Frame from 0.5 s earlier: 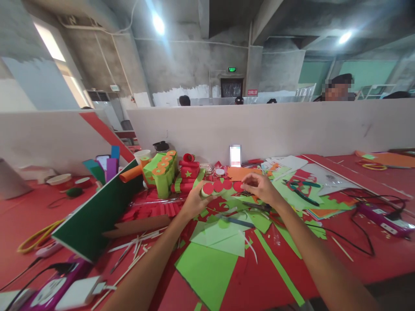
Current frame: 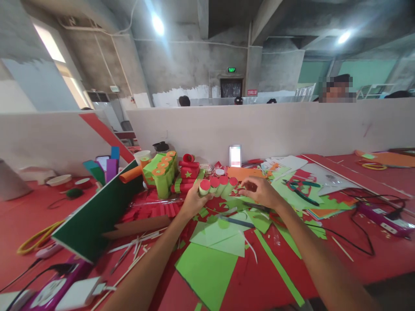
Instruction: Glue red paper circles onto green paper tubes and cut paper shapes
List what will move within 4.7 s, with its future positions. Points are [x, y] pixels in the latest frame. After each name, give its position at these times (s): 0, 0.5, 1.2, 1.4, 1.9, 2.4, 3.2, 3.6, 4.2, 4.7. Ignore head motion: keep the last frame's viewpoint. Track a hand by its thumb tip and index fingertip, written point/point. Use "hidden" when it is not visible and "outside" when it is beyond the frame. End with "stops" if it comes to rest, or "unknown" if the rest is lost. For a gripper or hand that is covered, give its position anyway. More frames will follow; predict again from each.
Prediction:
red paper circle: [248, 185] [240, 186] [240, 184] [243, 183] [278, 169] [282, 187] stops
thin white paper strip: [252, 251] [252, 251] [252, 251] [252, 251] [252, 251] [252, 251] [252, 251] [252, 251] [252, 251] [248, 241]
right hand: [240, 194]/[243, 191] [237, 187]/[237, 188] [239, 186]/[238, 188] [244, 180]/[243, 183] [282, 169]/[284, 175] [285, 183]/[284, 185] [254, 200]/[254, 203] [245, 243]/[236, 233] [253, 243]/[250, 235] [256, 245]/[256, 237]

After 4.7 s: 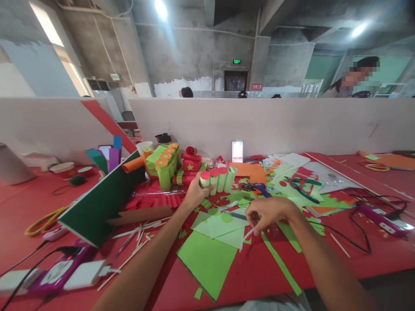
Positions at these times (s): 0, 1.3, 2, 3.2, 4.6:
row of green paper tubes: [219, 180] [219, 178] [227, 184] stops
red paper circle: hidden [254, 182] [243, 182] stops
thin white paper strip: [249, 233] [233, 233] stops
left hand: [217, 186]/[212, 175] [215, 185]/[212, 178] [221, 190]/[219, 181] stops
right hand: [256, 238]/[256, 231] [256, 181]/[258, 181] [247, 181]/[248, 181] [236, 189]/[234, 174] [239, 187]/[237, 174]

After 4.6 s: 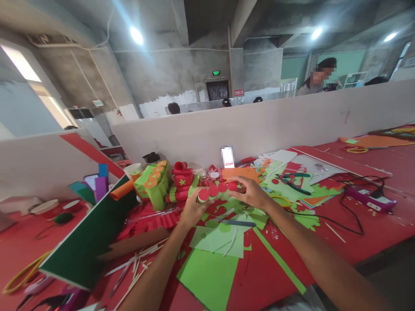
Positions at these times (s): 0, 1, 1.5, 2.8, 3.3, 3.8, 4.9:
row of green paper tubes: [218, 192] [218, 193] [218, 194] [217, 193] [213, 197] [222, 190] [240, 165]
left hand: [214, 200]/[210, 192] [214, 201]/[211, 191] [213, 200]/[211, 192] [213, 200]/[210, 191] [205, 190]/[204, 184] unknown
right hand: [230, 194]/[226, 181] [233, 183]/[233, 184] [233, 189]/[230, 182] [236, 185]/[233, 181] [226, 197]/[223, 190] [234, 183]/[236, 182] [250, 169]/[254, 162]

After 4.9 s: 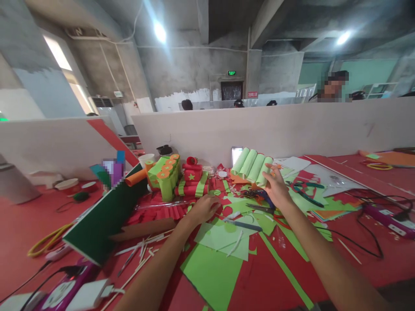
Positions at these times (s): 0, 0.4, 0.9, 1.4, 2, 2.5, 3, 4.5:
row of green paper tubes: [252, 167] [252, 166] [253, 167] [254, 169] [248, 177] [242, 189] [244, 187] [246, 182]
red paper circle: hidden hidden hidden hidden [262, 169] [259, 183] [260, 181] [260, 174]
left hand: [220, 206]/[222, 206] [214, 199]/[221, 195] [217, 196]/[223, 192] [216, 191]/[219, 190] [211, 185]/[208, 187] [225, 191]/[220, 193] [227, 193]/[222, 191] [222, 189]/[219, 189]
right hand: [263, 172]/[267, 165] [262, 174]/[268, 168] [263, 175]/[270, 165] [262, 177]/[267, 165] [254, 182]/[257, 173] [250, 188]/[253, 181] [249, 188]/[252, 180] [250, 185]/[253, 176]

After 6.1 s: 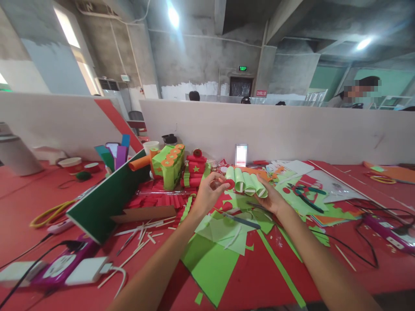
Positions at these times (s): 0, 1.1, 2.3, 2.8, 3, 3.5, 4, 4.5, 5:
row of green paper tubes: [246, 182] [252, 176] [245, 182] [261, 168] [265, 171] [263, 176] stops
red paper sheet: hidden hidden hidden [223, 187] [223, 187] [218, 179] [233, 183] [244, 187] [236, 207]
left hand: [230, 184]/[225, 183] [230, 196]/[225, 197] [216, 212]/[215, 213] [214, 198]/[213, 200] [216, 198]/[214, 200] [210, 178]/[209, 179] [224, 187]/[221, 186] [217, 187]/[216, 190] [229, 197]/[223, 197]
right hand: [256, 176]/[249, 178] [259, 176]/[259, 173] [261, 177]/[259, 174] [276, 170]/[276, 167] [278, 173]/[278, 169] [271, 181]/[271, 174] [244, 186]/[241, 183] [245, 184]/[247, 188] [235, 200]/[233, 198]

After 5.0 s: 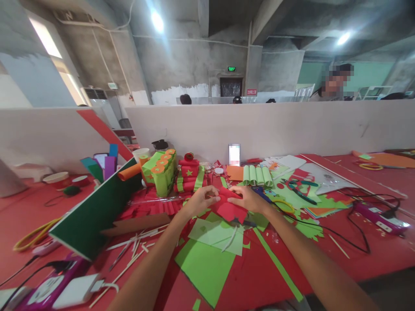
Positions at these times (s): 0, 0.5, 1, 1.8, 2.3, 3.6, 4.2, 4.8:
red paper sheet: [230, 207] [233, 219] [234, 218] [228, 213] [215, 200] [211, 191] [213, 225] [214, 226]
left hand: [223, 198]/[217, 198] [228, 209]/[225, 201] [227, 206]/[223, 199] [226, 200]/[221, 200] [214, 187]/[209, 190] [209, 183]/[204, 185] [218, 211]/[212, 210] [219, 212]/[215, 211]
right hand: [228, 201]/[227, 199] [227, 204]/[229, 206] [227, 203]/[229, 205] [225, 199]/[229, 203] [229, 232]/[229, 221] [232, 195]/[234, 195] [229, 214]/[224, 204] [243, 216]/[240, 210]

